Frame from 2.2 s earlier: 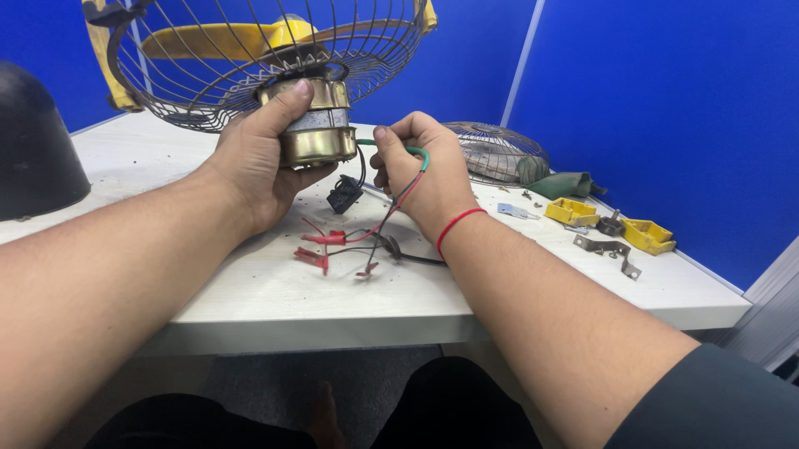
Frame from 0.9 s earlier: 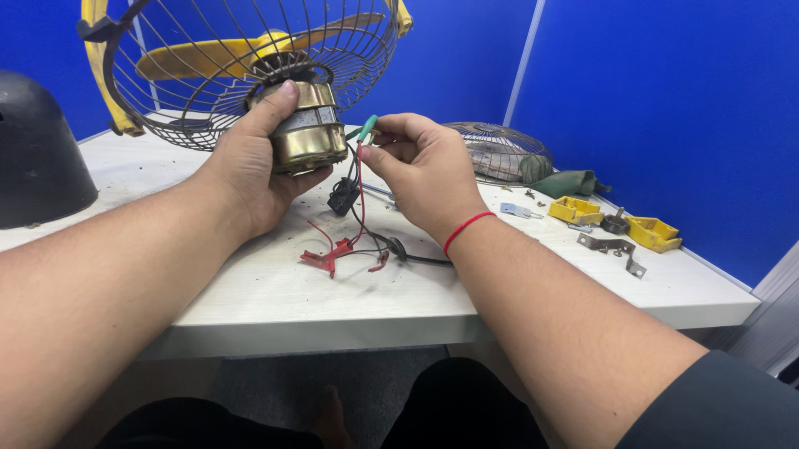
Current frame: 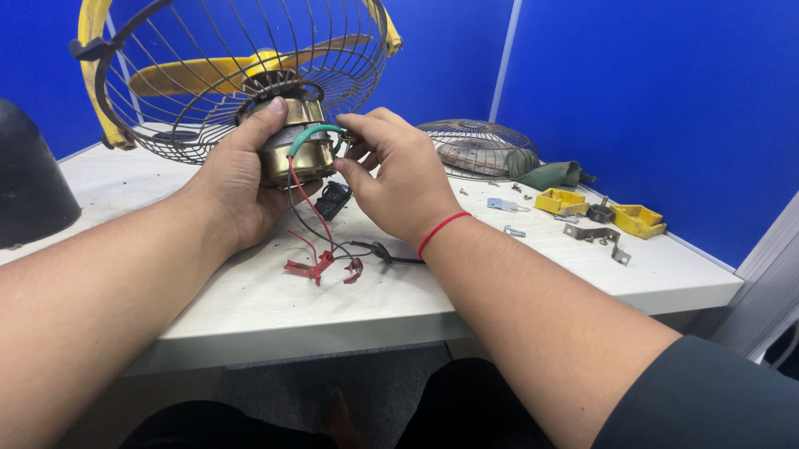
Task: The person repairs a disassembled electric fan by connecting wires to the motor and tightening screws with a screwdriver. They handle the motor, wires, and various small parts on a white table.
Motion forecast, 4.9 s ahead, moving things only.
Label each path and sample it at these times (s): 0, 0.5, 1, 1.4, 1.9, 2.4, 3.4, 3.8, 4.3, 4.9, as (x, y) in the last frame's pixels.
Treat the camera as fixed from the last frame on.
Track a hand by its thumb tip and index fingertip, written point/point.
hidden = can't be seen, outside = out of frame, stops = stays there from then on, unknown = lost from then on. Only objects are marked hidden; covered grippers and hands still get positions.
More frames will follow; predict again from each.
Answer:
fan motor with yellow blades and wire guard: (277, 95) (275, 95) (274, 103) (266, 105) (271, 105) (277, 120) (279, 112) (280, 110) (290, 109) (272, 109)
green-sleeved red and black wires: (292, 155) (310, 162) (313, 159) (345, 160) (331, 157) (334, 138) (279, 136) (293, 142) (293, 163) (280, 155)
knotted black cord: (391, 257) (394, 260) (395, 259) (392, 259) (393, 256) (377, 254) (373, 258) (319, 258) (339, 252) (343, 246)
left hand: (275, 100)/(294, 110) (272, 99)/(287, 110) (273, 102)/(288, 115) (258, 103)/(282, 119) (267, 103)/(288, 119) (285, 153)/(252, 203) (259, 151)/(271, 150) (284, 127)/(309, 106) (321, 157)/(324, 156) (312, 152)/(310, 141)
right hand: (339, 166)/(334, 122) (339, 172)/(337, 141) (343, 159)/(343, 144) (350, 160)/(348, 150) (349, 160)/(347, 155) (334, 144)/(330, 146) (312, 154)/(315, 146) (322, 150)/(317, 143) (326, 170)/(322, 153) (320, 158)/(321, 155)

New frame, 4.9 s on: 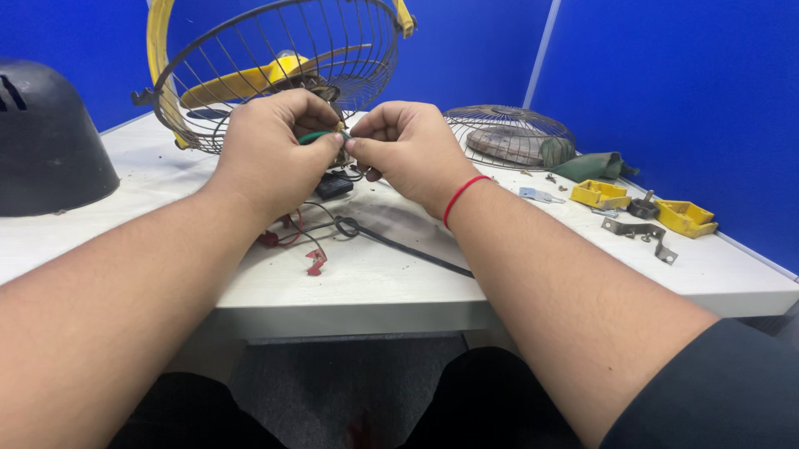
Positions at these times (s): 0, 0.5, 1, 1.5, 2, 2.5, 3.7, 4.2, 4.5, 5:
fan motor with yellow blades and wire guard: (300, 92) (315, 100) (304, 98) stops
green-sleeved red and black wires: (306, 140) (307, 146) (307, 142) (308, 147) (301, 141) (303, 142) (308, 150) (310, 149) (312, 152) (313, 155)
left hand: (338, 137)/(336, 126) (339, 141)/(338, 129) (337, 139)/(341, 127) (338, 142)/(340, 131) (336, 142)/(339, 136) (335, 145)/(334, 141) (342, 157)/(348, 146) (351, 162)/(349, 150) (354, 164)/(352, 154) (356, 168)/(355, 154)
right hand: (346, 143)/(347, 141) (353, 142)/(355, 148) (347, 142)/(349, 157) (346, 146)/(337, 135) (345, 151)/(336, 131) (343, 155)/(338, 137) (344, 157)/(331, 140) (360, 139)/(335, 137) (357, 144)/(349, 150) (355, 142)/(351, 146)

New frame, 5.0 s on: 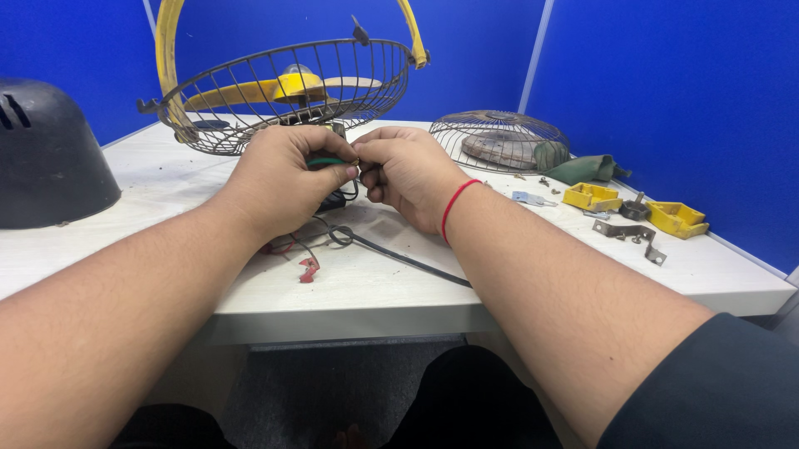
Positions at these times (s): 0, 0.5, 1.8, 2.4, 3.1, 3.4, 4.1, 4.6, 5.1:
green-sleeved red and black wires: (313, 162) (313, 163) (307, 151) (306, 152) (305, 153) (306, 152) (312, 151) (303, 145) (299, 144)
left hand: (356, 175)/(354, 162) (349, 171)/(355, 162) (342, 156)/(344, 147) (338, 157)/(341, 150) (339, 160)/(342, 148) (350, 165)/(347, 155) (349, 160)/(349, 154) (338, 149)/(329, 147) (334, 146)/(333, 140)
right hand: (354, 149)/(350, 153) (352, 142)/(347, 148) (346, 160)/(337, 138) (346, 156)/(343, 144) (348, 152)/(342, 143) (358, 147)/(349, 139) (352, 134)/(343, 141) (341, 138)/(342, 133) (356, 123)/(355, 128)

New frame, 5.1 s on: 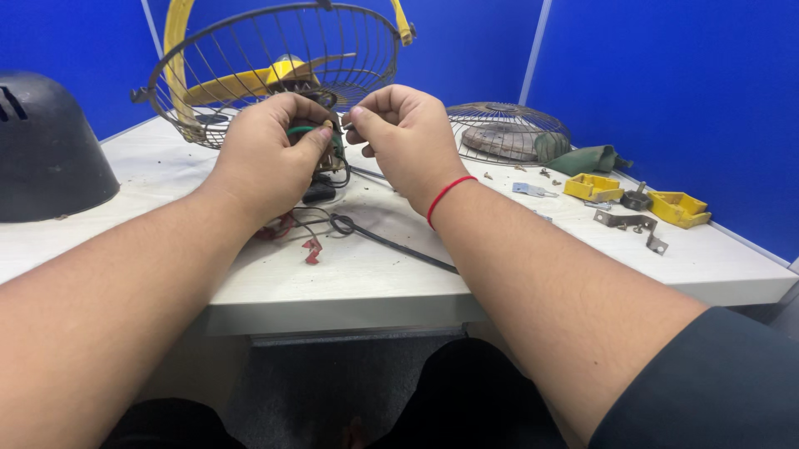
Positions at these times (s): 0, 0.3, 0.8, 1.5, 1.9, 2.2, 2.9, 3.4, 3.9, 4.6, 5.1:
green-sleeved red and black wires: (295, 132) (306, 136) (300, 135) (301, 137) (301, 139) (300, 138) (300, 135) (297, 137) (321, 135) (278, 208) (278, 215)
left hand: (331, 133)/(330, 128) (330, 141)/(337, 134) (327, 138)/(334, 131) (342, 145)/(336, 129) (337, 149)/(334, 140) (337, 140)/(331, 135) (335, 141)/(334, 131) (336, 139)/(335, 128) (319, 102)/(342, 120) (311, 130)/(320, 127) (314, 156)/(327, 141)
right hand: (353, 110)/(351, 115) (349, 124)/(345, 124) (342, 131)/(339, 130) (346, 135)/(341, 132) (346, 145)/(342, 139) (343, 142)/(342, 137) (345, 131)/(344, 128) (350, 129)/(353, 117) (352, 128)/(354, 116) (355, 129)/(365, 127) (337, 177)/(334, 174)

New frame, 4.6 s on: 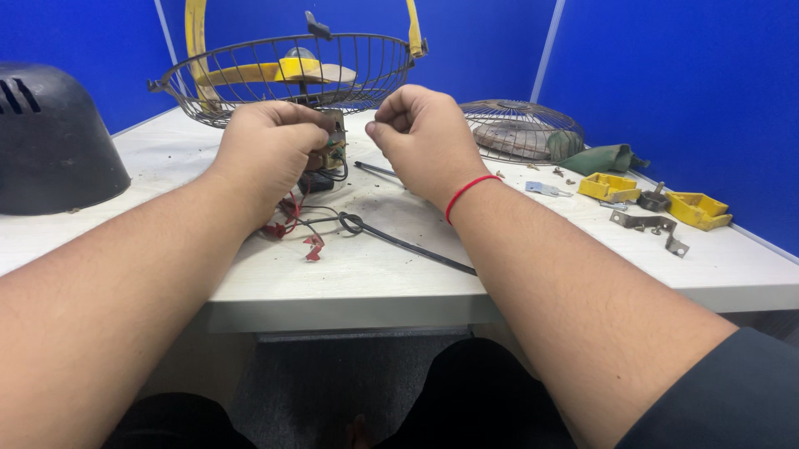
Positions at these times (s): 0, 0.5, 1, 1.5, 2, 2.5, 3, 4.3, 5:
fan motor with yellow blades and wire guard: (302, 97) (301, 100) (301, 103) (311, 112) stops
green-sleeved red and black wires: (291, 206) (290, 213) (287, 163) (306, 208) (265, 172) stops
knotted black cord: (372, 232) (369, 233) (367, 237) (403, 266) (386, 264) (345, 227) (422, 237) (375, 232) (378, 231)
left hand: (325, 130)/(334, 126) (328, 155)/(341, 141) (320, 168)/(327, 146) (348, 215)/(351, 182) (323, 262)/(332, 251) (308, 225)/(282, 229) (422, 224)/(425, 194) (389, 152)/(394, 147) (405, 172)/(409, 166)
right hand: (369, 129)/(379, 127) (350, 177)/(347, 173) (353, 179)/(357, 165) (362, 220)/(353, 214) (516, 164)/(519, 160) (517, 185)/(522, 182) (441, 208)/(438, 192) (433, 139)/(427, 138) (418, 174)/(419, 169)

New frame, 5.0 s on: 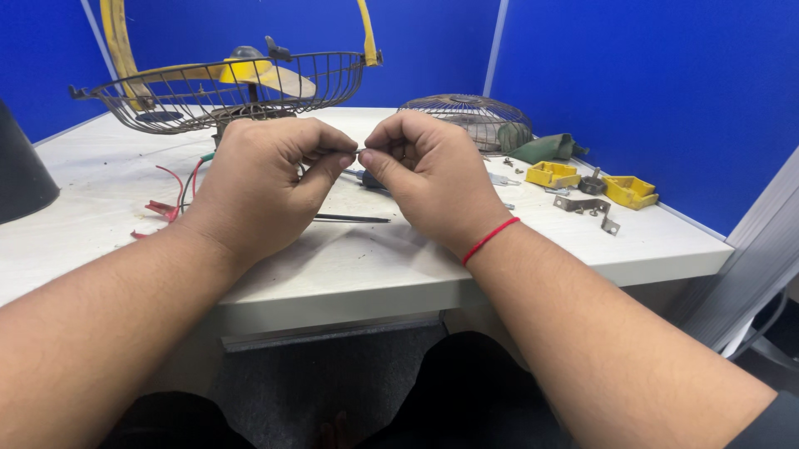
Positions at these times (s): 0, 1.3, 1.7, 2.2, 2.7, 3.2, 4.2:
left hand: (348, 157)/(353, 150) (345, 167)/(344, 159) (345, 165)/(346, 154) (347, 169)/(349, 158) (338, 165)/(343, 169) (340, 167)/(339, 158) (338, 165)/(336, 170)
right hand: (364, 159)/(365, 154) (363, 172)/(354, 167) (363, 171)/(354, 165) (359, 172)/(356, 165) (359, 171)/(362, 163) (356, 163)/(353, 158) (357, 170)/(358, 174)

